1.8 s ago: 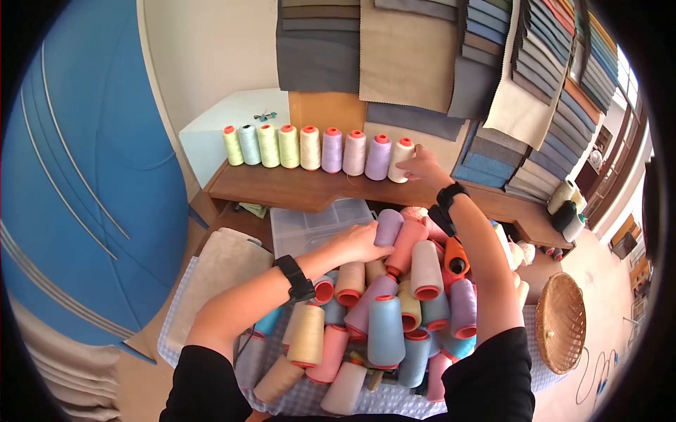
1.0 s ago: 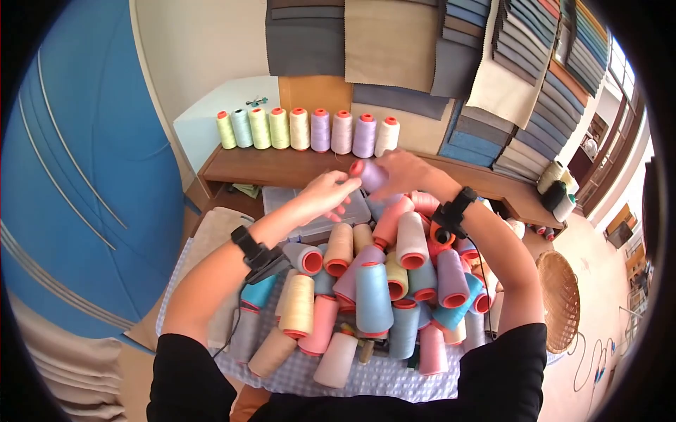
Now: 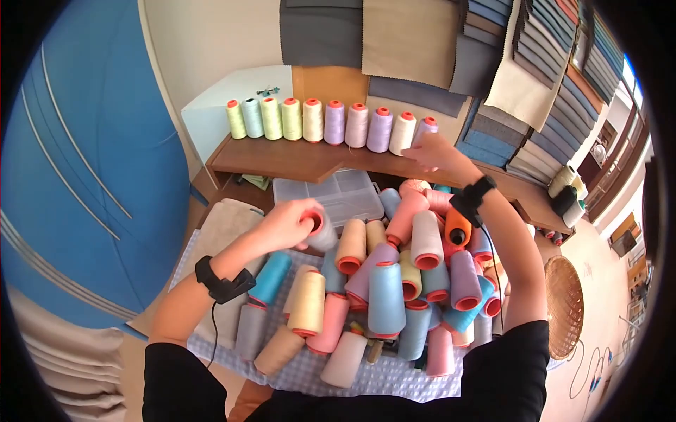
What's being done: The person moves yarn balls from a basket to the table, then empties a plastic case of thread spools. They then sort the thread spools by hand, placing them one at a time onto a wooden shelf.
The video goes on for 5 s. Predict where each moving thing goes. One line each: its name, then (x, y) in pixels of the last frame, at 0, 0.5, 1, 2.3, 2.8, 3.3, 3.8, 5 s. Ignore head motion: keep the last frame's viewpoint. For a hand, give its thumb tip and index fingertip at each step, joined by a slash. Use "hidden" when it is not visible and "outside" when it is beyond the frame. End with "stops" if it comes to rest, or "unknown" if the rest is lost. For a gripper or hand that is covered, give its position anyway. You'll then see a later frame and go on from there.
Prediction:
grey thread spool: (320, 230) (409, 175) (445, 142) stops
peach thread spool: (351, 246) (351, 246) (353, 245) (466, 150) stops
light blue thread spool: (386, 300) (386, 300) (386, 300) (386, 300) (377, 301) (419, 249) (490, 159) (480, 152)
pale yellow thread spool: (307, 303) (307, 303) (307, 303) (307, 303) (307, 303) (307, 303) (313, 300) (501, 163)
left hand: (306, 221)/(323, 215) (367, 234)/(370, 202) (367, 245)/(351, 213) (407, 255)/(392, 234) (390, 285)/(367, 262) (422, 246)/(401, 223) (336, 316)/(315, 269) (452, 253)/(449, 214)
right hand: (402, 154)/(417, 161) (412, 157)/(419, 144) (443, 138)/(449, 122) (462, 146)/(475, 131) (471, 148)/(479, 152) (415, 278)/(414, 229) (479, 163)/(491, 160) (489, 178)/(495, 164)

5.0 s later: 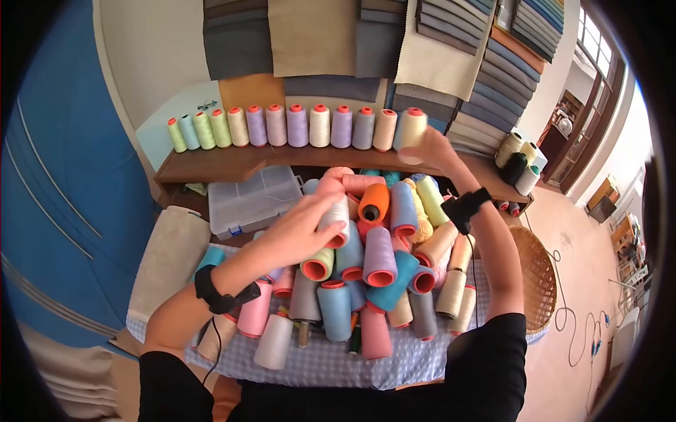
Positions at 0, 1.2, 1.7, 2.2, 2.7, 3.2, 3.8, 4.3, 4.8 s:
white thread spool: (335, 219) (356, 170) (448, 145) (441, 139) stops
pale green thread spool: (431, 199) (431, 199) (431, 199) (431, 199) (442, 181) (462, 145) (459, 140) stops
periwinkle blue thread spool: (404, 209) (404, 209) (404, 209) (404, 209) (404, 209) (404, 209) (404, 209) (406, 209) (485, 162)
left hand: (344, 226)/(340, 189) (367, 200)/(341, 147) (316, 259)/(322, 229) (299, 268)/(304, 242) (301, 285)/(309, 256) (292, 279)/(299, 253) (295, 282)/(305, 254) (294, 297)/(305, 265) (294, 290)/(303, 259)
right hand: (400, 152)/(409, 138) (357, 167)/(358, 164) (441, 147)/(457, 139) (437, 148)/(445, 147) (441, 182)/(444, 167) (456, 153)/(471, 147) (436, 161)/(443, 165) (399, 208)/(406, 200) (481, 159)/(494, 159)

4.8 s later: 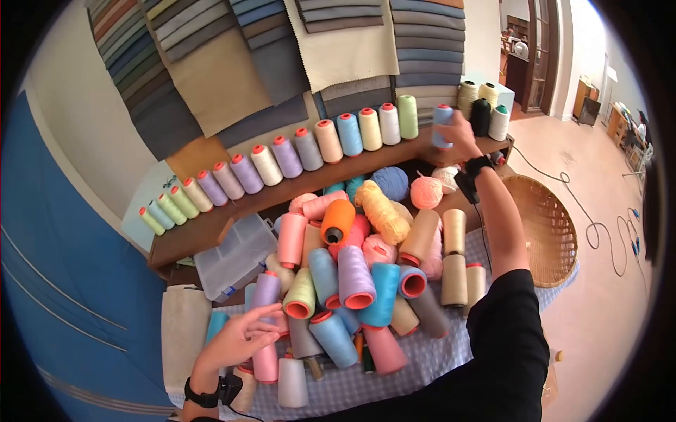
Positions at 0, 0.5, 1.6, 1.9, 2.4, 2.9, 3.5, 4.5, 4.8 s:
periwinkle blue thread spool: (443, 127) (456, 111) stops
orange thread spool: (337, 222) (337, 222) (337, 228) (354, 171) (443, 120) (443, 113) stops
tan thread spool: (419, 236) (419, 236) (419, 236) (419, 236) (419, 236) (419, 236) (417, 238) (435, 122) (425, 113)
left hand: (276, 337)/(278, 306) (278, 326)/(278, 298) (290, 347)/(287, 313) (275, 345)/(272, 311) (264, 336)/(264, 302) (273, 337)/(269, 304) (267, 365)/(262, 327) (264, 347)/(261, 315) (267, 343)/(265, 312)
right hand: (438, 126)/(452, 119) (454, 119)/(466, 117) (347, 238)/(320, 229) (356, 190)/(359, 165) (434, 120)/(453, 118) (442, 129)/(447, 127) (423, 239)/(410, 216) (427, 131)/(444, 120) (427, 124)/(433, 122)

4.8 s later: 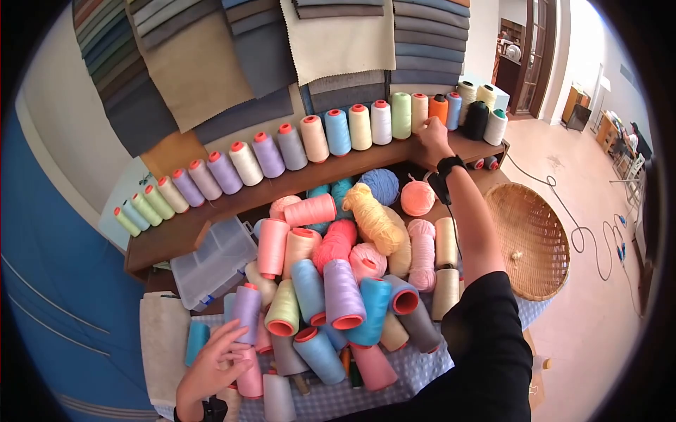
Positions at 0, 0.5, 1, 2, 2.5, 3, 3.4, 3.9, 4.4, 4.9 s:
lavender thread spool: (343, 293) (343, 293) (329, 298) (125, 242) (121, 237) (114, 246) stops
light blue thread spool: (320, 356) (320, 356) (320, 356) (320, 356) (302, 367) (196, 322) (146, 280) (134, 235) (123, 250) (107, 276)
yellow-green thread spool: (282, 308) (282, 308) (282, 308) (282, 308) (282, 308) (282, 308) (281, 310) (292, 296) (294, 327) (242, 290)
left hand: (250, 364)/(246, 331) (268, 370)/(265, 337) (294, 353)/(298, 335) (130, 237)/(125, 242) (128, 238)/(120, 240) (181, 327)/(200, 304) (148, 276)/(141, 261) (136, 229)/(122, 216) (138, 236)/(120, 220) (183, 312)/(194, 286)
right hand: (420, 124)/(427, 122) (381, 166)/(383, 154) (328, 333)/(313, 301) (304, 378)/(283, 346) (303, 385)/(286, 361) (213, 328)/(221, 318) (246, 338)/(242, 313) (275, 335)/(265, 323) (268, 362)/(251, 338) (256, 366)/(245, 334)

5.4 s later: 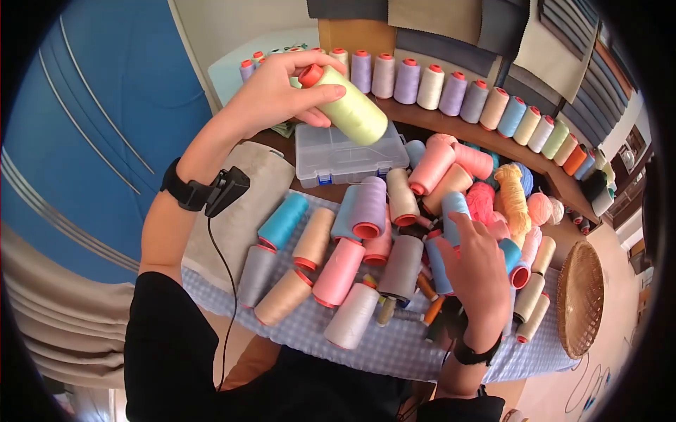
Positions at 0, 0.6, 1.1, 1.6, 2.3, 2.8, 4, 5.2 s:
yellow-green thread spool: (346, 105) (473, 85) (412, 256) (394, 220) (406, 272) (362, 257) (367, 224) (291, 77)
left hand: (346, 90)/(348, 78) (459, 88)/(453, 30) (416, 226)/(417, 209) (381, 197)/(385, 175) (375, 207)/(393, 210) (367, 237)/(367, 205) (331, 159)/(346, 164) (333, 95)/(335, 76)
right hand: (445, 243)/(457, 218) (427, 247)/(419, 221) (528, 201)/(506, 216) (612, 231)/(594, 238) (524, 193)/(508, 194) (445, 241)/(432, 243) (380, 266)/(383, 257) (491, 239)/(500, 207)

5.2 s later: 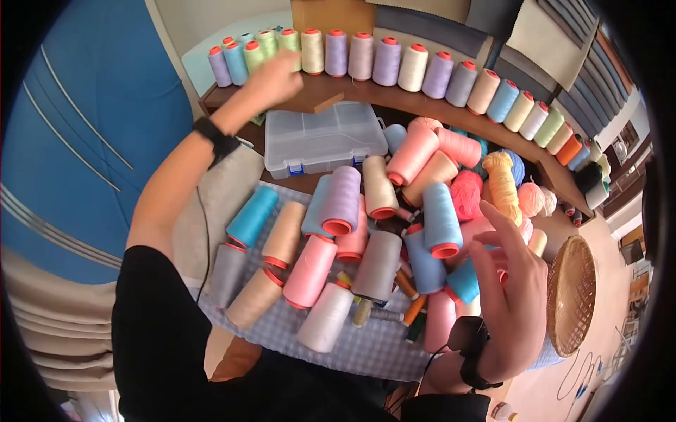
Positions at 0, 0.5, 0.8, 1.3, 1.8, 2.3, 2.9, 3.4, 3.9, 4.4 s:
lavender thread spool: (340, 199) (338, 195) (331, 117) (487, 203) (464, 320) outside (313, 92) (281, 64) (293, 67) (293, 67)
light blue thread spool: (440, 219) (440, 219) (440, 219) (440, 219) (440, 219) (440, 219) (440, 219) (440, 219) (447, 230) (446, 234)
left hand: (302, 79)/(305, 58) (366, 193)/(347, 180) (342, 85)/(324, 100) (480, 94)/(461, 149) (457, 213)/(454, 203) (416, 250)/(407, 254) (321, 83)/(304, 66) (287, 54)/(276, 44) (465, 221)/(440, 204) (432, 253)/(440, 193)
right hand: (476, 248)/(489, 209) (489, 268)/(494, 227) (492, 273)/(503, 232) (457, 255)/(520, 165) (468, 313)/(486, 253) (450, 378)/(483, 328) (460, 285)/(484, 231) (492, 268)/(511, 232) (523, 262)/(531, 231) (497, 257)/(508, 213)

